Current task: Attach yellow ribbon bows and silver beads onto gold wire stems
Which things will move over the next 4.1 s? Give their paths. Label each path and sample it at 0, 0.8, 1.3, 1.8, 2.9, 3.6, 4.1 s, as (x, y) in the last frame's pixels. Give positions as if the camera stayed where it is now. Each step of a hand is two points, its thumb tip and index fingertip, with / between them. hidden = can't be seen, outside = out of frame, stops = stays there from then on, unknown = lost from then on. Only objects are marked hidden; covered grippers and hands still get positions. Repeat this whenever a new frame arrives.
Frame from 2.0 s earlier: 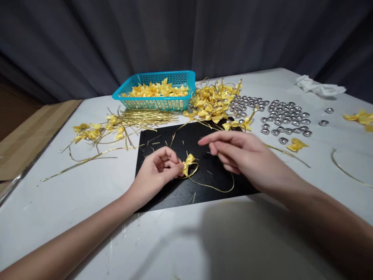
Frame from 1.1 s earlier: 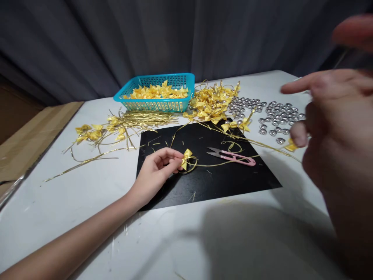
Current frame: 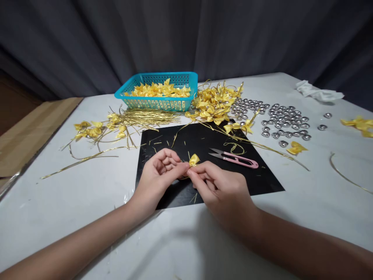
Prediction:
yellow ribbon bow: (193, 162) (185, 158) (184, 158) (187, 161) (197, 175) (189, 164) (189, 165)
thin gold wire: (188, 175) (197, 174) (200, 158) (199, 163) (208, 189) (191, 180) (189, 188)
left hand: (190, 163)/(178, 163) (182, 159)/(164, 160) (180, 158)/(161, 159) (183, 161)/(163, 162) (193, 176)/(173, 168) (187, 164)/(166, 162) (186, 164)/(165, 162)
right hand: (193, 171)/(191, 179) (194, 162)/(193, 173) (209, 159)/(204, 157) (211, 161)/(207, 161) (204, 160)/(201, 162) (200, 177)/(196, 184) (193, 180)/(191, 184)

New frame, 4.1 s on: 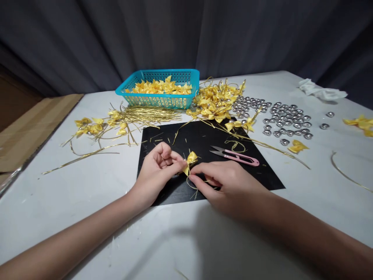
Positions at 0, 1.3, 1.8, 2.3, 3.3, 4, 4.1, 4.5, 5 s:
yellow ribbon bow: (190, 162) (192, 165) (204, 188) (194, 166) (194, 163) (188, 155) (189, 159) (193, 177) (191, 175)
thin gold wire: (190, 184) (201, 170) (198, 175) (200, 187) (193, 177) (204, 165) (211, 163) (203, 180) (198, 187)
left hand: (188, 161)/(167, 159) (190, 167)/(168, 161) (201, 188)/(182, 172) (190, 166)/(170, 161) (192, 163)/(173, 158) (186, 155)/(164, 154) (188, 159)/(165, 156) (201, 175)/(174, 162) (199, 173)/(175, 163)
right hand: (194, 176)/(192, 181) (214, 168)/(211, 178) (203, 164)/(200, 168) (198, 174)/(194, 184) (200, 176)/(192, 176) (210, 147)/(209, 154) (215, 141)/(214, 145) (191, 166)/(192, 170) (194, 166)/(192, 170)

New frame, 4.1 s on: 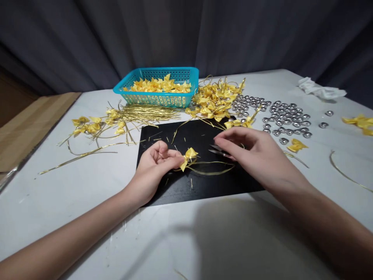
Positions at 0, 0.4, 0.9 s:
yellow ribbon bow: (188, 158) (192, 176) (190, 174)
thin gold wire: (210, 163) (202, 180) (197, 187)
left hand: (187, 158)/(164, 155) (200, 174)/(173, 162) (198, 173)/(173, 162)
right hand: (214, 140)/(213, 144) (190, 166)/(191, 169) (192, 165)/(190, 170)

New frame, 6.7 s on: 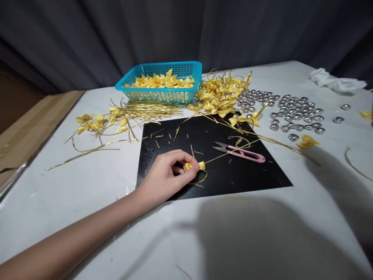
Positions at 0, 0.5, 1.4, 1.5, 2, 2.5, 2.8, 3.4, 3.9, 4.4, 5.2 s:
yellow ribbon bow: (196, 166) (201, 193) (202, 195) (202, 193) (197, 191) (199, 187) (199, 186) (199, 181) (199, 183) (199, 185) (199, 187)
thin gold wire: (256, 141) (227, 145) (207, 140) (207, 141) (211, 142) stops
pink thread snips: (241, 153) (241, 153) (241, 153) (241, 153) (241, 153) (231, 145) (239, 137) (236, 159) (214, 172) (210, 176) (208, 178)
left hand: (199, 168)/(199, 171) (202, 196)/(207, 184) (199, 197)/(213, 164) (199, 196)/(214, 180) (202, 190)/(213, 179) (202, 188)/(211, 166) (202, 187)/(211, 165) (201, 182)/(206, 158) (202, 183)/(207, 156) (202, 185)/(209, 160) (204, 187)/(211, 162)

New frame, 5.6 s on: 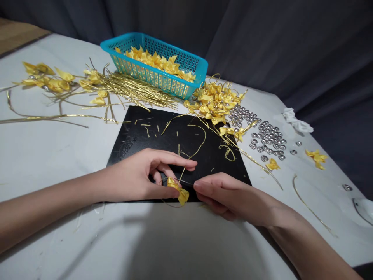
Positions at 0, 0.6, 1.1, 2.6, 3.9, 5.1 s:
yellow ribbon bow: (179, 191) (178, 192) (178, 193) (178, 195) (182, 182) (253, 100)
thin gold wire: (202, 144) (203, 143) (203, 144) (202, 144) (205, 137) (205, 137)
pink thread snips: (192, 184) (194, 186) (193, 186) (193, 187) (214, 166) (214, 166)
left hand: (184, 192)/(195, 167) (185, 192)/(194, 164) (185, 194)/(195, 166) (185, 195)/(196, 165) (184, 180)/(196, 149) (184, 159)/(181, 136)
right hand: (193, 179)/(216, 204) (192, 183)/(218, 202) (191, 186)/(217, 204) (189, 188)/(215, 203) (192, 172)/(199, 173) (256, 95)/(247, 98)

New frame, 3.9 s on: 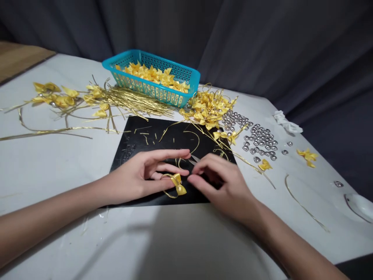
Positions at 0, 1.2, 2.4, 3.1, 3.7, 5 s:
yellow ribbon bow: (178, 184) (237, 109) hidden hidden hidden hidden
thin gold wire: (198, 144) (198, 144) (183, 156) (174, 165) (183, 153) (178, 155)
left hand: (180, 182)/(190, 154) (179, 164)/(176, 142) (175, 156)/(171, 143) (174, 162)/(180, 143) (173, 160)/(170, 179) unknown
right hand: (187, 175)/(194, 176) (238, 105)/(232, 107) (189, 164)/(178, 148) (178, 160)/(176, 164) (199, 139)/(200, 143) (218, 102)/(220, 101)

